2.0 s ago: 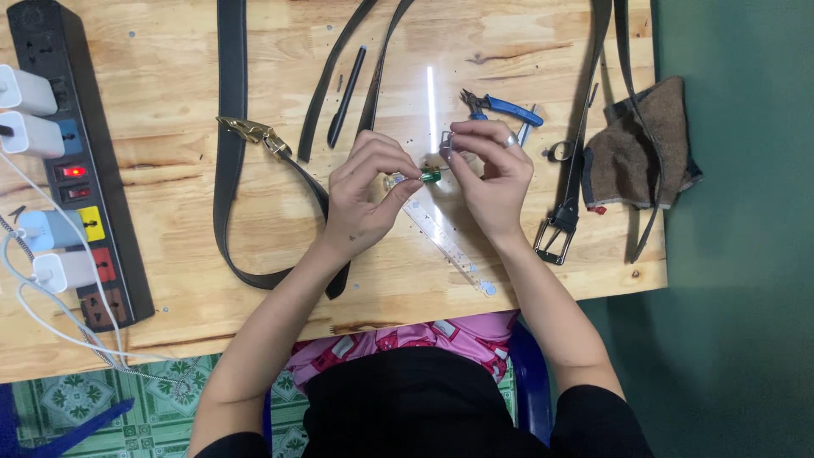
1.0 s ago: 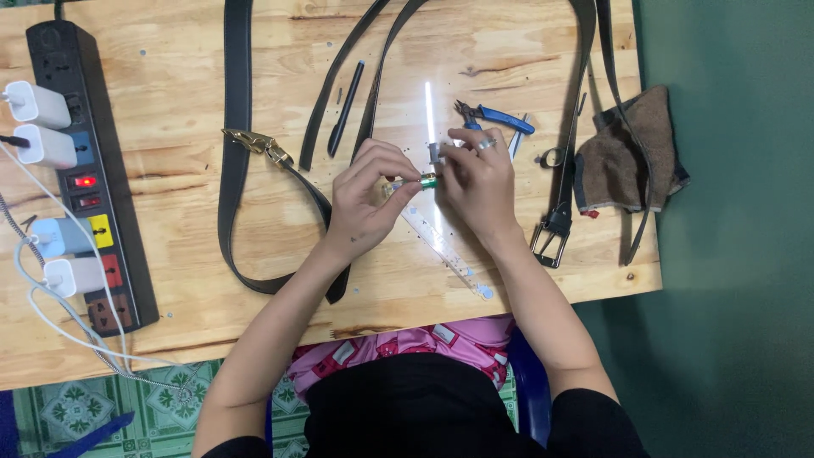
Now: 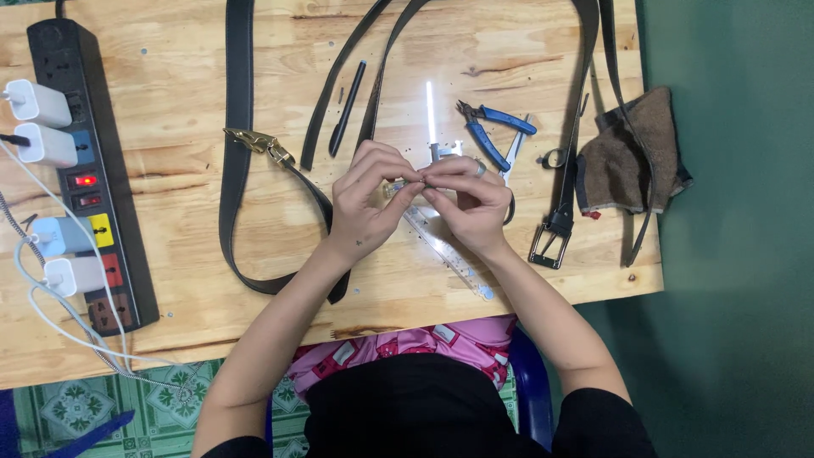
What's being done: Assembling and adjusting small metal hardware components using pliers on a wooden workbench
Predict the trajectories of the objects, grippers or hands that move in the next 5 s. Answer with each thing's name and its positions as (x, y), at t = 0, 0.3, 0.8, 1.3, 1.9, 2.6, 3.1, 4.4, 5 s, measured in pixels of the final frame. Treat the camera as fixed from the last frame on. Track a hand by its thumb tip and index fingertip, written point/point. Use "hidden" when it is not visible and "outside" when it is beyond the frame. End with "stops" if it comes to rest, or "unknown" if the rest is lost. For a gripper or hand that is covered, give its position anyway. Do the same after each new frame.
blue-handled pliers: (487, 126) (487, 126) (487, 126) (487, 126) (487, 126) (481, 126) (467, 165) (435, 158) (468, 145)
left hand: (423, 177)/(421, 177) (425, 178)/(423, 178) (423, 175)/(422, 178) (424, 179)/(420, 182) (417, 170)/(413, 175) (418, 189)/(408, 178) (415, 185)/(411, 176) (397, 157)/(394, 145) (391, 157)/(389, 144)
right hand: (423, 189)/(427, 180) (420, 191)/(423, 182) (427, 194)/(426, 178) (420, 194)/(422, 186) (418, 199)/(416, 175) (479, 156)/(492, 143) (463, 189)/(467, 132) (425, 179)/(428, 165) (451, 152)/(463, 157)

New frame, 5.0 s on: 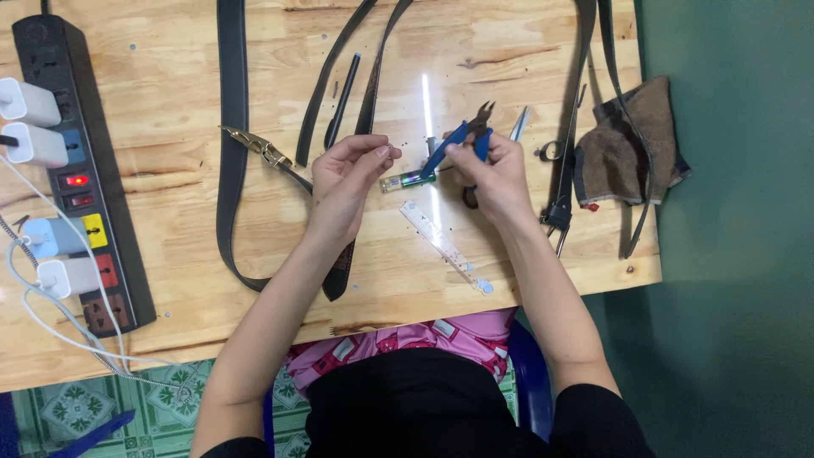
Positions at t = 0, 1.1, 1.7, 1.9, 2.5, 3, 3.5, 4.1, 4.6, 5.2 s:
blue-handled pliers: (466, 137) (454, 197) (456, 156) (449, 176) (433, 185) stops
left hand: (387, 151)/(385, 138) (396, 162)/(391, 147) (399, 164)/(394, 147) (403, 168)/(398, 152) (411, 177)/(404, 163) (410, 179)/(404, 165) (411, 178)/(402, 164) (410, 178)/(400, 166) (412, 178)/(400, 168) (415, 177)/(405, 161)
right hand: (448, 145)/(460, 150) (413, 199)/(463, 207) (443, 167)/(451, 114) (434, 180)/(432, 125) (412, 194)/(422, 134) stops

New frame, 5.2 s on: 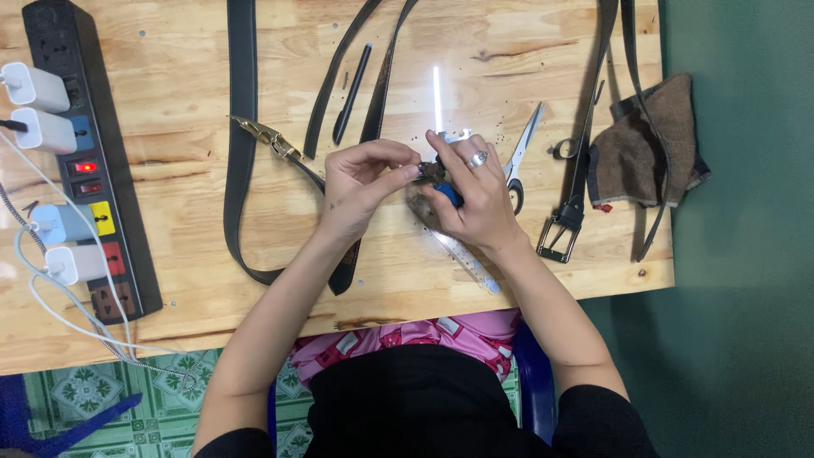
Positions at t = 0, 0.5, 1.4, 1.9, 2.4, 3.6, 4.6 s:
blue-handled pliers: (444, 183) (468, 161) (514, 147) (522, 151) (549, 133) (554, 130) (514, 146)
green lighter: hidden (426, 174) (426, 149) (424, 151) (420, 157) (452, 135) (426, 138)
silver H-shaped buckle: (457, 135) (457, 135) (457, 135) (457, 135) (457, 135) (466, 145) (441, 142)
left hand: (424, 173)/(415, 156) (418, 164)/(424, 154) (417, 158)/(430, 150) (418, 150)/(435, 175) (430, 159)/(433, 168) (446, 132)/(471, 122) (435, 139)/(446, 148)
right hand: (422, 189)/(429, 132) (449, 164)/(443, 126) (517, 161)/(510, 130) (531, 172)/(524, 181) (570, 159)/(537, 173) (570, 156)/(534, 171) (534, 165)/(505, 184)

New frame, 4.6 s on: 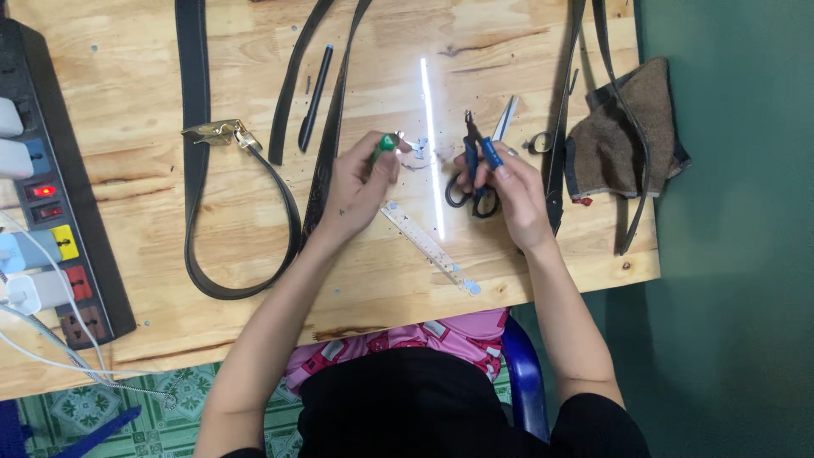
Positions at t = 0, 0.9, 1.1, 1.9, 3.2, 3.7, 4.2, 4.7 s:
blue-handled pliers: (480, 146) (439, 180) (439, 180) (439, 182) (448, 160) (441, 162) stops
green lighter: (387, 144) (404, 163) (405, 164) (406, 162) (343, 137) stops
left hand: (394, 145)/(410, 153) (402, 160)/(404, 191) (401, 157)/(403, 192) (398, 155)/(404, 192) (342, 150)/(356, 144) stops
right hand: (501, 165)/(474, 185) (461, 188)/(441, 213) (462, 187)/(443, 211) (465, 187)/(446, 211) (441, 181)/(457, 179) stops

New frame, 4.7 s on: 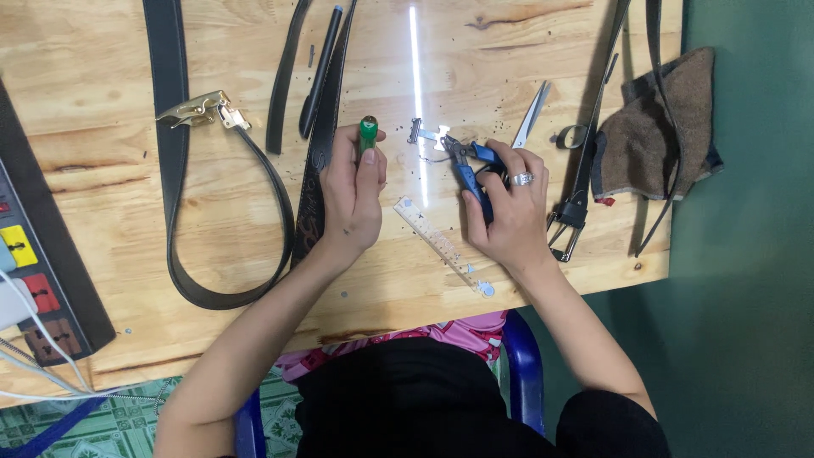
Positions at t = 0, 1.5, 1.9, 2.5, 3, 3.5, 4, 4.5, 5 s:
green lighter: (368, 132) (363, 143) (366, 145) (395, 163) (397, 157) (387, 155) hidden hidden hidden
left hand: (366, 150)/(381, 142) (362, 155)/(378, 149) (365, 157)/(380, 148) (396, 166)/(390, 139) (390, 165)/(385, 134) (405, 163)/(417, 125) (414, 145)/(428, 127) stops
right hand: (463, 188)/(479, 185) (465, 202)/(479, 200) stops

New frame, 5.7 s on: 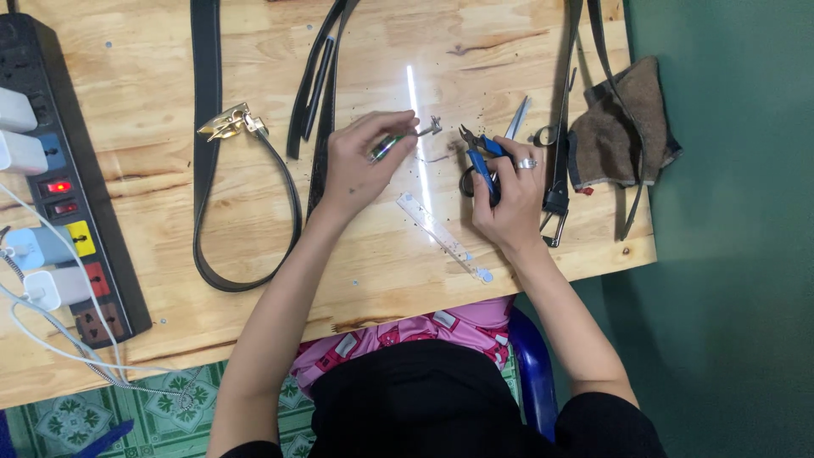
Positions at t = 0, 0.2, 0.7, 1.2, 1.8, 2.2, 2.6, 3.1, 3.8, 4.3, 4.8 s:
blue-handled pliers: (480, 151) (473, 155) (470, 156) (502, 172) (475, 185) (471, 192) (470, 189) (470, 189) (480, 180) (478, 176) (474, 170)
silver H-shaped buckle: (427, 129) (427, 145) (427, 160) (437, 160) (427, 163) (430, 164) (431, 165) (430, 166) (434, 158) (430, 155) (420, 148)
left hand: (416, 140)/(418, 115) (411, 151)/(399, 104) (416, 167)/(396, 108) (433, 172)/(440, 146) (426, 169)/(432, 135) (428, 171)/(425, 154) (428, 171)/(426, 158) (429, 171)/(427, 158) (433, 167)/(425, 150) (420, 161)/(412, 139) (409, 149)/(397, 133)
right hand: (476, 171)/(487, 174) (468, 172)/(481, 172) (464, 172)/(480, 173) (492, 187)/(507, 161) (463, 198)/(466, 181) (462, 202)/(462, 187) (462, 201)/(462, 187) (461, 200)/(462, 185) (472, 196)/(477, 175) (469, 186)/(477, 170) (463, 187)/(473, 171)

